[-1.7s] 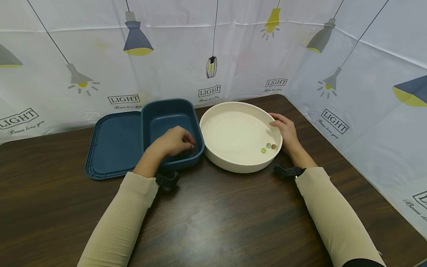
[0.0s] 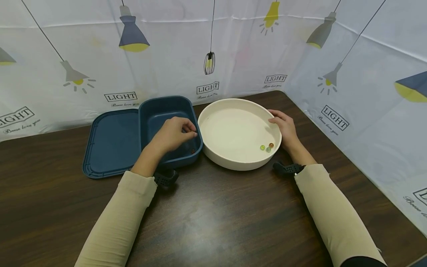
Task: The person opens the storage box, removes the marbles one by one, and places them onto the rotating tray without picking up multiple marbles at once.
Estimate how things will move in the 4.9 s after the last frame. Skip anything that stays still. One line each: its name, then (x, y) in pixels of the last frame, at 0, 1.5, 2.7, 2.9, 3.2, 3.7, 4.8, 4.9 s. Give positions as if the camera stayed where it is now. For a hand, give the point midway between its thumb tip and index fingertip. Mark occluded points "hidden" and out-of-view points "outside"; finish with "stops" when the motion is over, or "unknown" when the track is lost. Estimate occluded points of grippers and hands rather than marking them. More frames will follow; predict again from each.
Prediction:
left hand: (202, 134) (202, 144) (201, 145) (200, 145) stops

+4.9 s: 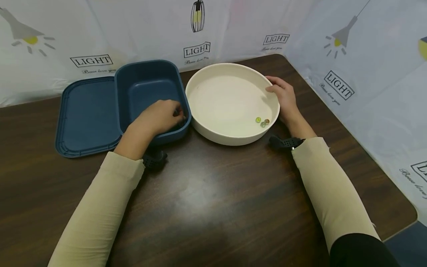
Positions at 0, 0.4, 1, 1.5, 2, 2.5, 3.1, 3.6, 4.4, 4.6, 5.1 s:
yellow-green glass marble: hidden hidden hidden hidden (188, 96) (199, 106) (200, 108) stops
left hand: (188, 117) (188, 118) (188, 118) (185, 104) (199, 97) (209, 108) (210, 112) stops

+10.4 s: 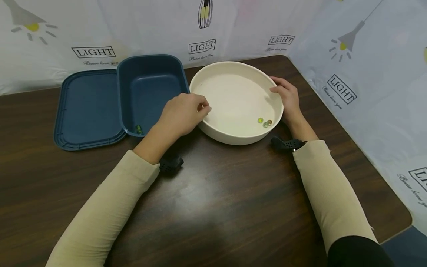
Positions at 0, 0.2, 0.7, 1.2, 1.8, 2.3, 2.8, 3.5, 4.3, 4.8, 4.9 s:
left hand: (214, 110) (214, 111) (214, 110) (214, 110) (214, 111) (214, 108) (190, 98) (178, 125) (178, 129) (177, 117) (178, 113)

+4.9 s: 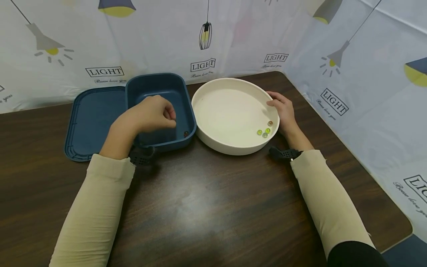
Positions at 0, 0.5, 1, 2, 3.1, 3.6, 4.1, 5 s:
blue-green glass marble: hidden (190, 109) (207, 112) hidden (265, 138) stops
left hand: (180, 124) (197, 113) (214, 112) (216, 124) (216, 125) (202, 113) (188, 123) (193, 136)

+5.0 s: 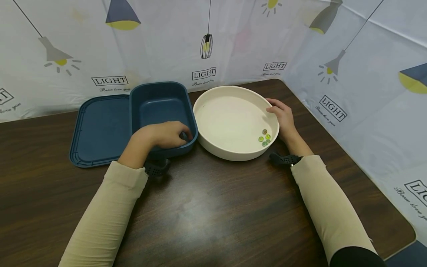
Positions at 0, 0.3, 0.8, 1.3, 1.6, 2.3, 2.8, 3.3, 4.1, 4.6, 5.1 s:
dark reddish glass marble: hidden hidden hidden hidden (188, 141) hidden hidden hidden hidden (205, 123) (205, 123)
left hand: (194, 141) (194, 142) (194, 143) (192, 134) (192, 128) (198, 130) (198, 132) (197, 129) (208, 116) (215, 129) (215, 129)

